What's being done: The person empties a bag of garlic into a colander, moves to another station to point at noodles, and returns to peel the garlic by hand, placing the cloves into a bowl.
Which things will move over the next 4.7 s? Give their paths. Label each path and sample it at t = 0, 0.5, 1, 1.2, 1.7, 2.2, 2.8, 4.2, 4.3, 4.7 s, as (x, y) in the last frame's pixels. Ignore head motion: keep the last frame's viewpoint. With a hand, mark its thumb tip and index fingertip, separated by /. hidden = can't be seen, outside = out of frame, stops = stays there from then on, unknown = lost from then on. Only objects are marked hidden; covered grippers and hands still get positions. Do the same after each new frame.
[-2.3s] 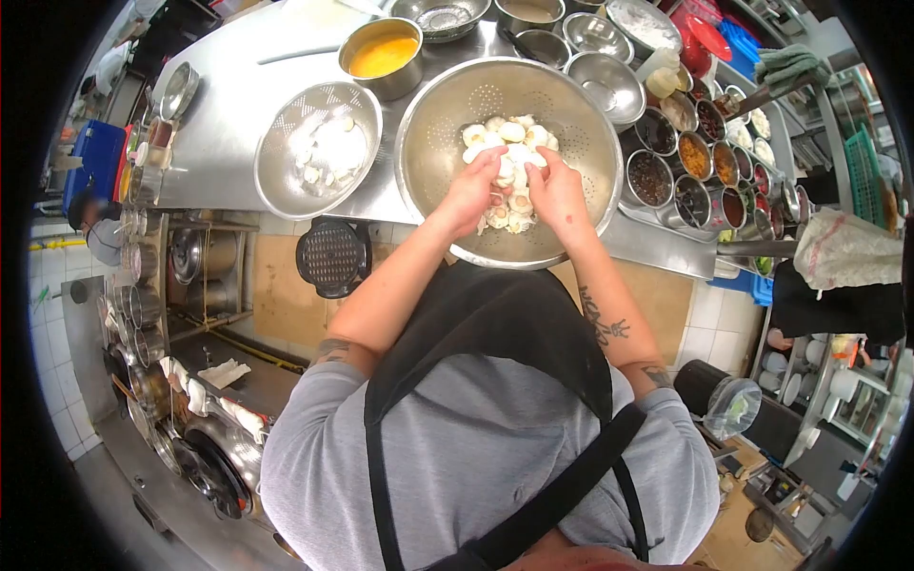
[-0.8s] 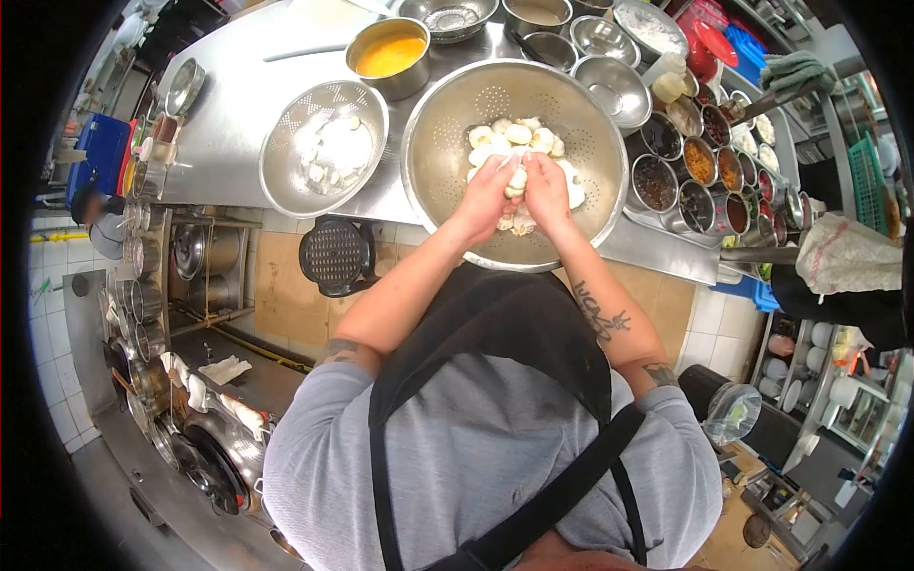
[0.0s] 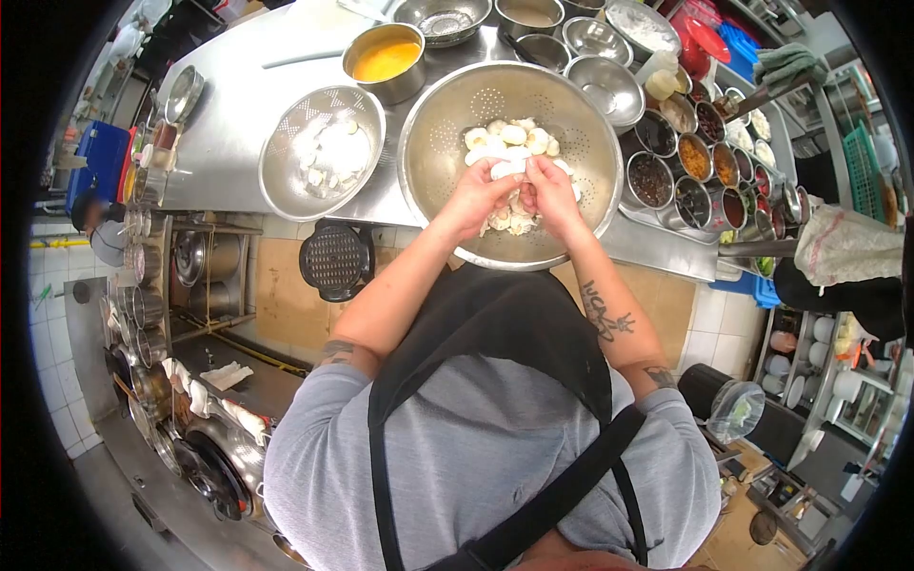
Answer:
white garlic bulb: (507, 171) (505, 178) (506, 187) (509, 183) (504, 176) (502, 177) (499, 184) (534, 174) (529, 169) (524, 168)
left hand: (520, 180)/(517, 167) (515, 191)/(516, 166) (518, 203)/(513, 182) (521, 202)/(517, 179) (516, 191)/(509, 169) (501, 172)/(504, 172) (491, 164)/(500, 171) (537, 166)/(542, 172) (526, 156)/(532, 162) (532, 171)/(526, 166)
right hand: (522, 165)/(516, 168) (528, 170)/(527, 164) (515, 180)/(517, 182) (526, 172)/(527, 172) (515, 177)/(514, 173) (512, 172)/(511, 182) (493, 196)/(487, 171) (543, 164)/(536, 169) (541, 161)/(535, 169) (540, 154)/(522, 182)

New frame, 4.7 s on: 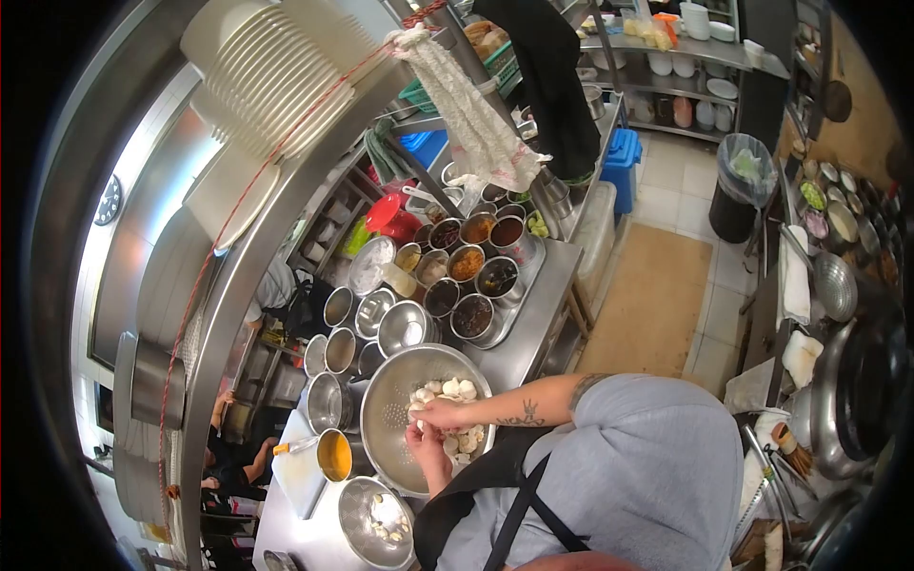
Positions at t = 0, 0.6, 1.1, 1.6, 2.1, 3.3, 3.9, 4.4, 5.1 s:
white garlic bulb: (420, 424) (419, 425) (424, 426) (429, 423) (435, 417) (433, 431) (410, 415) (443, 381) (450, 381)
left hand: (424, 419)/(422, 420) (419, 425)/(422, 424) (433, 423)/(424, 419) (433, 424)/(423, 418) (432, 421)/(426, 409) (417, 433)/(422, 428) (416, 409)/(419, 409) (452, 379)/(446, 379) (467, 387)/(463, 386)
right hand: (411, 413)/(430, 428) (420, 413)/(423, 425) (419, 420)/(435, 429) (424, 418)/(439, 430) (432, 419)/(429, 424) (430, 434)/(430, 440) (419, 361)/(421, 369) (439, 384)/(444, 389) (444, 381)/(442, 382)

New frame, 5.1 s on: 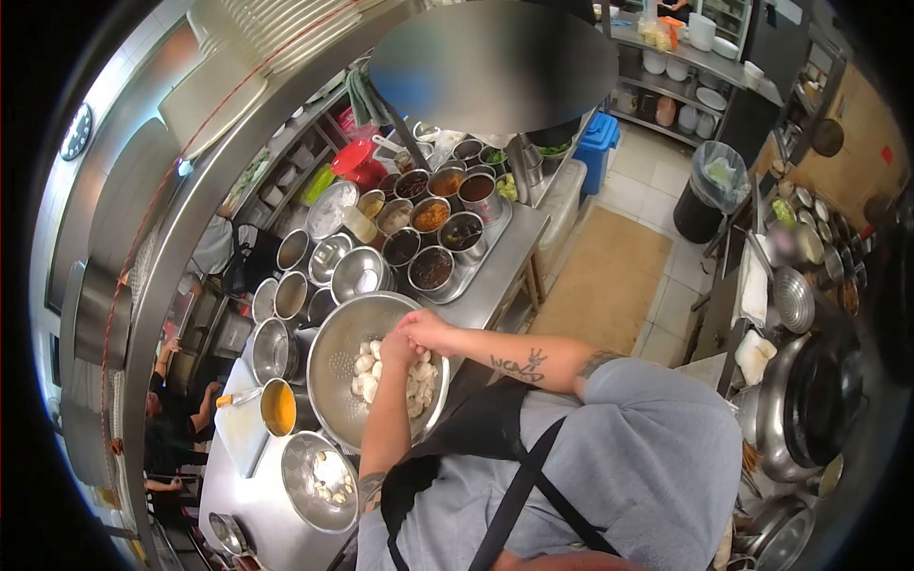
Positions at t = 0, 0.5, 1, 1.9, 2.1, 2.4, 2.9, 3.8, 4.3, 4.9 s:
white garlic bulb: (404, 333) (389, 344) (376, 406) (370, 390) (377, 384) (375, 384) (369, 359) (367, 369) (365, 369) (371, 363)
left hand: (420, 341)/(416, 340) (388, 343)/(390, 342) (370, 406)/(366, 397) (373, 394)/(368, 393) (378, 391)/(367, 385) (383, 388)/(365, 379) (373, 356)/(370, 352) (360, 371)/(371, 367) (354, 370)/(363, 364) (363, 367)/(369, 367)
right hand: (399, 331)/(397, 333) (392, 331)/(392, 335) (322, 377)/(322, 383) (363, 383)/(380, 388) (363, 373)/(380, 379) (377, 394)/(384, 390) (368, 356)/(375, 366) (365, 363)/(373, 378) (368, 364)/(373, 370) (368, 356)/(373, 364)

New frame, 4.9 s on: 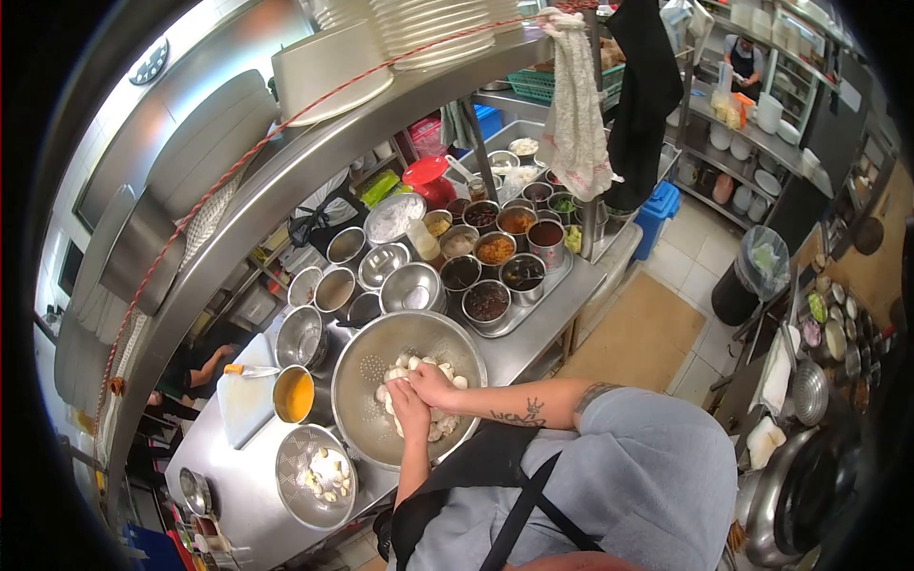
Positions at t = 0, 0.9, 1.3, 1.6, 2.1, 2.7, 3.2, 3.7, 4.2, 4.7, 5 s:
white garlic bulb: (408, 378) (403, 370) (408, 385) (396, 400) hidden hidden hidden hidden hidden hidden hidden
handful of peeled garlic cloves: hidden hidden hidden (406, 389) (341, 426) hidden hidden hidden hidden hidden hidden
white garlic bulb: hidden hidden hidden hidden hidden hidden (411, 417) (400, 399) (400, 410) (412, 410) (411, 406)
left hand: (402, 380)/(406, 382) (409, 376)/(406, 376) (406, 382)/(404, 386) (388, 395)/(392, 397) (380, 410)/(381, 399) (390, 406)/(385, 398) (418, 428)/(409, 408) (381, 399)/(401, 393) (386, 405)/(397, 407) (400, 404)/(410, 411) (401, 401)/(411, 408)
right hand: (408, 371)/(410, 380) (401, 359)/(405, 379) (401, 366)/(405, 387) (387, 372)/(394, 385) (325, 412)/(329, 430) (316, 436)/(310, 439) (350, 569)/(352, 564) (408, 397)/(420, 391) (408, 414)/(409, 410) (416, 413)/(416, 412) (428, 417)/(429, 409)

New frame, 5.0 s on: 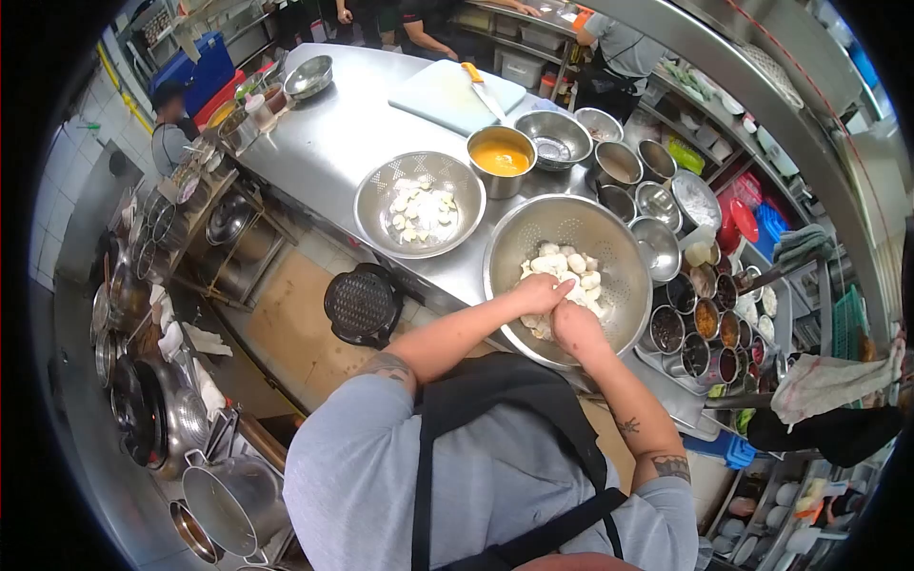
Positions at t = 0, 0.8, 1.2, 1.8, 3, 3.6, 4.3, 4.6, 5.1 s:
white garlic bulb: (561, 294) (555, 272) (560, 274) (571, 280) (564, 292) (566, 295) (566, 295) (563, 289) (572, 289)
left hand: (566, 283)/(555, 293) (554, 249)/(568, 262) (556, 261)/(565, 269) (577, 262)/(582, 268) (568, 280)/(572, 285) (567, 281)/(577, 289) (576, 275)/(582, 284) (565, 272)/(573, 278) (567, 276)/(578, 279)
right hand: (557, 315)/(562, 313) (556, 297)/(555, 296) (566, 284)/(567, 284) (579, 278)/(573, 274) (573, 286)/(572, 284) (576, 284)/(570, 273) (579, 286)/(566, 286) (565, 290)/(565, 284) (584, 283)/(576, 285)

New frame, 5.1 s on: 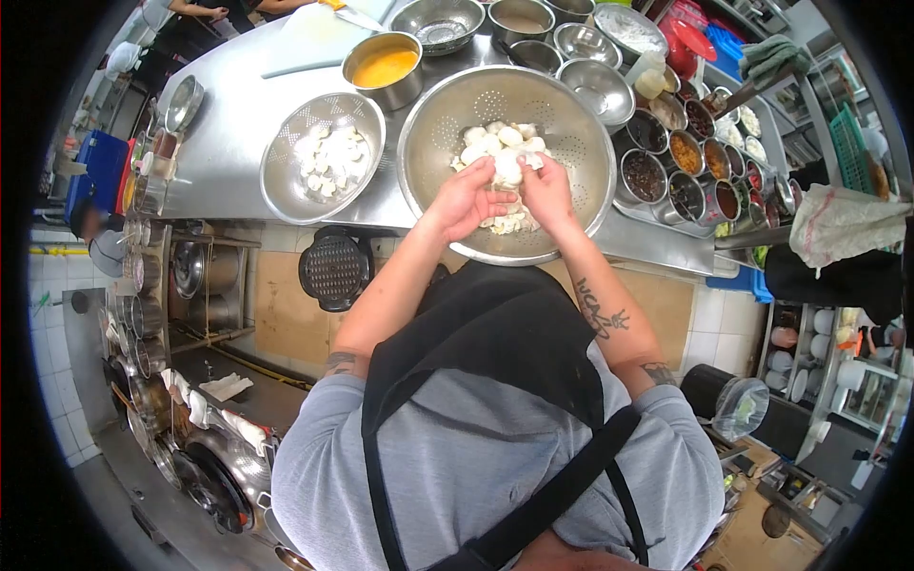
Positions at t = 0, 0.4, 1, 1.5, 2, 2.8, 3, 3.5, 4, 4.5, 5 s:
white garlic bulb: (507, 171) (494, 177) (504, 175) (499, 187) (490, 173) (487, 168) (493, 171) (498, 192) (508, 182) (501, 192) (502, 198)
left hand: (491, 160)/(508, 158) (487, 165)/(498, 165) (493, 168)/(515, 168) (498, 162)/(513, 169) (483, 164)/(497, 164) (471, 158)/(492, 150) (473, 154)/(495, 157) (499, 171)/(507, 179) (498, 168)/(511, 176) (497, 172)/(512, 179) (497, 176)/(511, 180)
right hand: (519, 158)/(511, 164) (526, 179)/(529, 166) (498, 176)/(495, 160) (505, 169)/(500, 172) (530, 183)/(528, 163) (525, 171)/(526, 156) (511, 169)/(508, 166) (500, 191)/(491, 182) (526, 179)/(506, 170) (505, 175)/(494, 184) (503, 188)/(489, 185)

